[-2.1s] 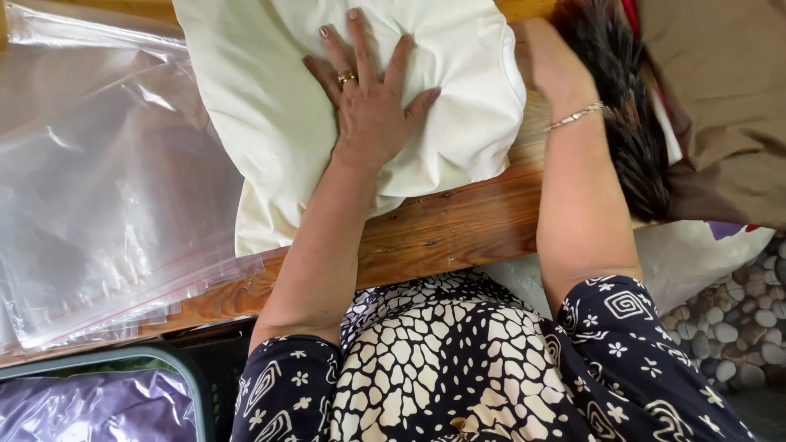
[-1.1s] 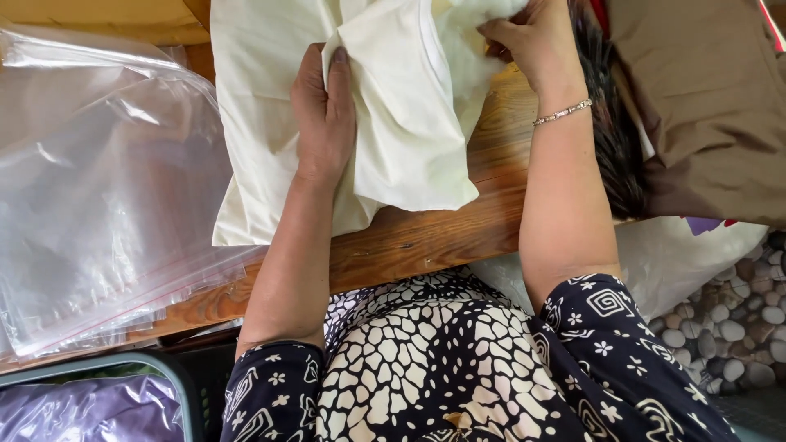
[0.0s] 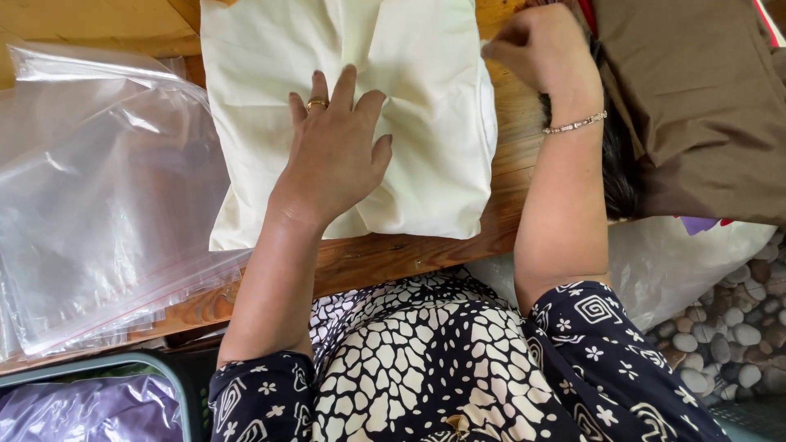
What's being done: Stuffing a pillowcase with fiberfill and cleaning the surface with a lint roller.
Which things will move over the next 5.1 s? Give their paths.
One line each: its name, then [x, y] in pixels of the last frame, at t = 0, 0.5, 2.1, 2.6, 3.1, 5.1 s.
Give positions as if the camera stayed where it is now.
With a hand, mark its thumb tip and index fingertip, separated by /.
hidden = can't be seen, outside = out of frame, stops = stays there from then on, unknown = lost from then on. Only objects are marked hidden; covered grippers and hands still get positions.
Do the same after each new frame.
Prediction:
cream pillow in pillowcase: [348, 117] [344, 116] [360, 161] [352, 169] [332, 162] [330, 166]
left hand: [386, 136]/[378, 106] [451, 59]/[440, 13] [471, 47]/[469, 44] [460, 49]/[458, 48] [429, 31]/[412, 50] [404, 32]/[372, 59]
right hand: [495, 60]/[496, 67] [453, 50]/[460, 68] [468, 139]/[465, 133] [441, 153]/[432, 132] [403, 197]/[436, 143] [354, 155]/[363, 135]

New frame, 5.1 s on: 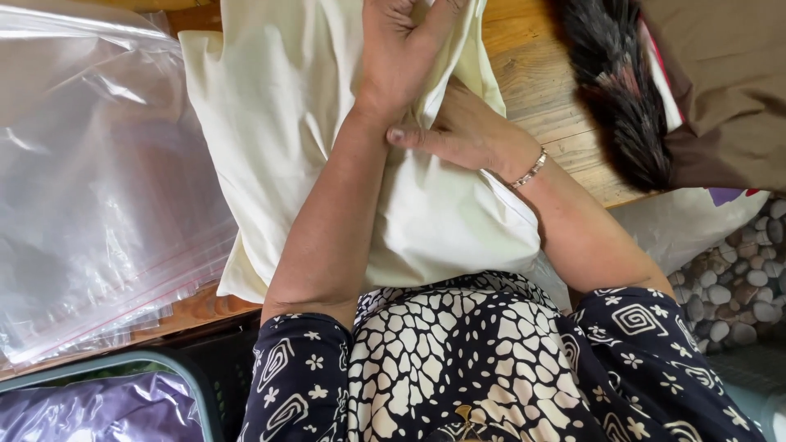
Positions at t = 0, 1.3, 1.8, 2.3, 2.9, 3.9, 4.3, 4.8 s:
left hand: outside/[416, 18] outside/[446, 11] unknown

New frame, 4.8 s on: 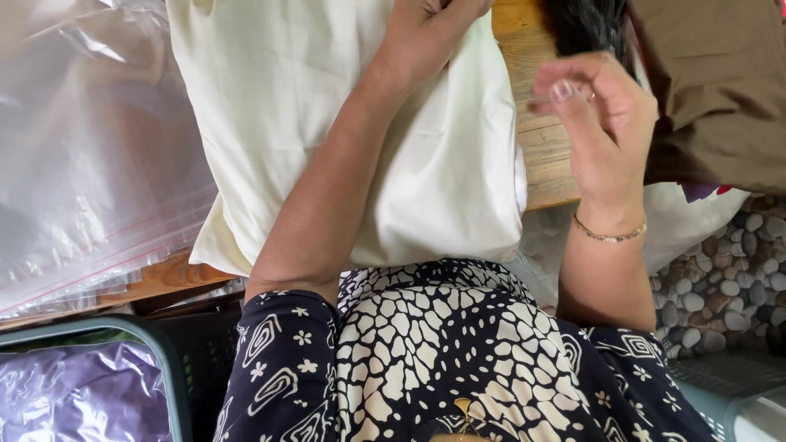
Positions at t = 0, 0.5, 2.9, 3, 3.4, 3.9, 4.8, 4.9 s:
cream pillow in pillowcase: [356, 123] [346, 131] [422, 123] [411, 121] [451, 125] [454, 121] [438, 158] [441, 160]
left hand: outside/[431, 8] [476, 21]/[441, 51] [417, 48]/outside [400, 58]/[366, 5] [392, 102]/[376, 89] [401, 40]/outside [421, 106]/[407, 64] [414, 103]/[405, 75]
right hand: [559, 80]/[537, 73] [481, 80]/[472, 56] [483, 127]/[519, 62] [425, 169]/[442, 108] [468, 83]/[505, 16] [495, 14]/outside [358, 87]/[378, 79] [365, 96]/[389, 94]

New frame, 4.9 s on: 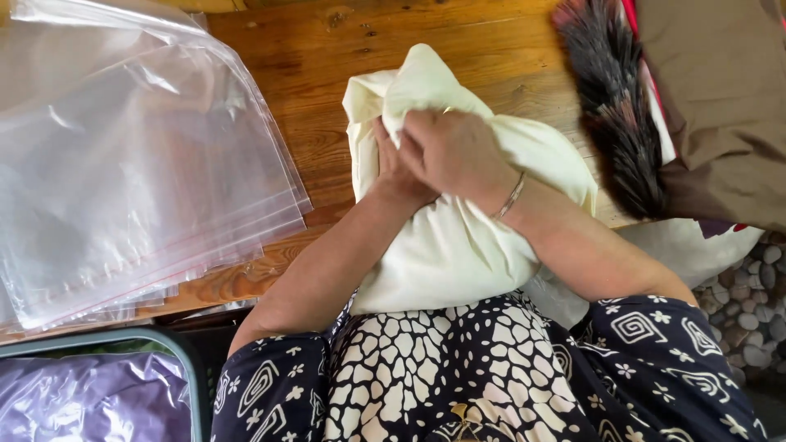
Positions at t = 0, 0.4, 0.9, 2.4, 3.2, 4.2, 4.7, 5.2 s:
cream pillow in pillowcase: [464, 190] [462, 163] [460, 152] [427, 133] [414, 134] [471, 142] [432, 146] [457, 156]
left hand: [440, 135]/[433, 109] [468, 118]/[397, 62] [441, 117]/[420, 72] [452, 110]/[425, 72] [438, 120]/[415, 83] [351, 101]/[325, 63] [436, 128]/[412, 98] [457, 132]/[437, 109]
right hand: [397, 130]/[419, 129] [472, 45]/[467, 20] [485, 31]/[496, 2] [513, 70]/[527, 34] [462, 151]/[467, 90] [555, 50]/[591, 19] [422, 131]/[430, 96] [472, 75]/[477, 50]

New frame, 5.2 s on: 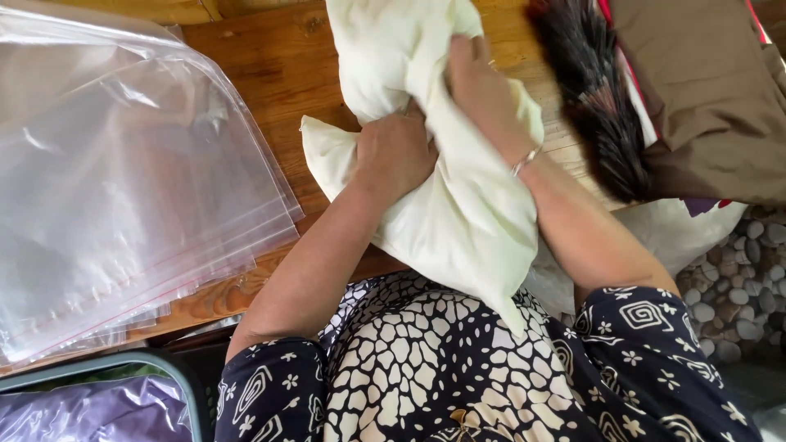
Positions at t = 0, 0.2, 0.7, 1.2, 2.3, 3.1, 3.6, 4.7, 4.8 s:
cream pillow in pillowcase: [442, 153] [433, 153] [463, 142] [474, 162] [448, 177] [456, 170] [458, 177] [460, 187] [463, 187]
left hand: [440, 130]/[418, 109] [435, 128]/[421, 127] [431, 116]/[385, 75] [461, 250]/[473, 176] [440, 151]/[416, 114] [449, 135]/[364, 66] [428, 140]/[372, 67] [425, 141]/[403, 85] [417, 137]/[404, 90]
right hand: [450, 73]/[453, 48] [416, 120]/[416, 110] [556, 66]/[610, 29] [539, 46]/[545, 15] [438, 94]/[447, 85] [420, 57]/[432, 48] [423, 76]/[441, 29] [457, 85]/[447, 71] [477, 69]/[478, 47]

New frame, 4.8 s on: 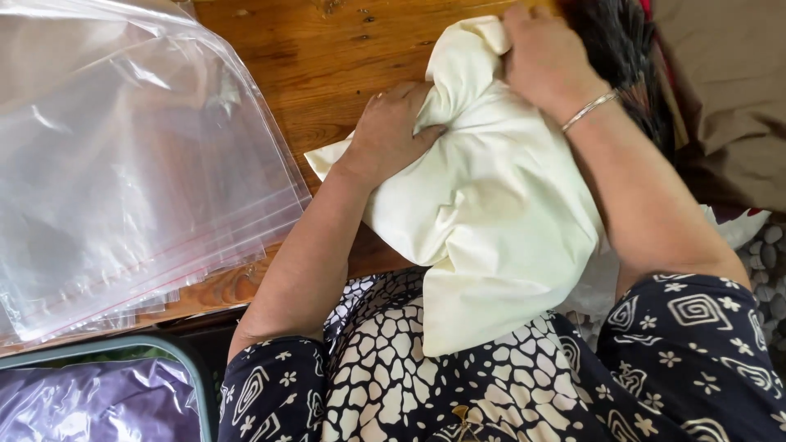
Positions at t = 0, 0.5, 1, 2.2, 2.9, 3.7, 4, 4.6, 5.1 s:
cream pillow in pillowcase: [481, 184] [462, 141] [472, 113] [460, 149] [446, 147] [447, 131] [444, 127] [452, 129] [445, 135]
left hand: [438, 130]/[426, 80] [367, 57]/[342, 40] [419, 68]/[381, 19] [452, 93]/[435, 25] [448, 99]/[449, 84] [430, 34]/outside [423, 65]/[333, 12] [397, 9]/[359, 17] [431, 77]/[428, 60]
right hand: [505, 61]/[507, 37] [596, 86]/[608, 75] [478, 137]/[502, 74] [505, 47]/[513, 14] [498, 18]/outside outside [471, 53]/[492, 24] outside/[534, 23] [486, 103]/[496, 96]

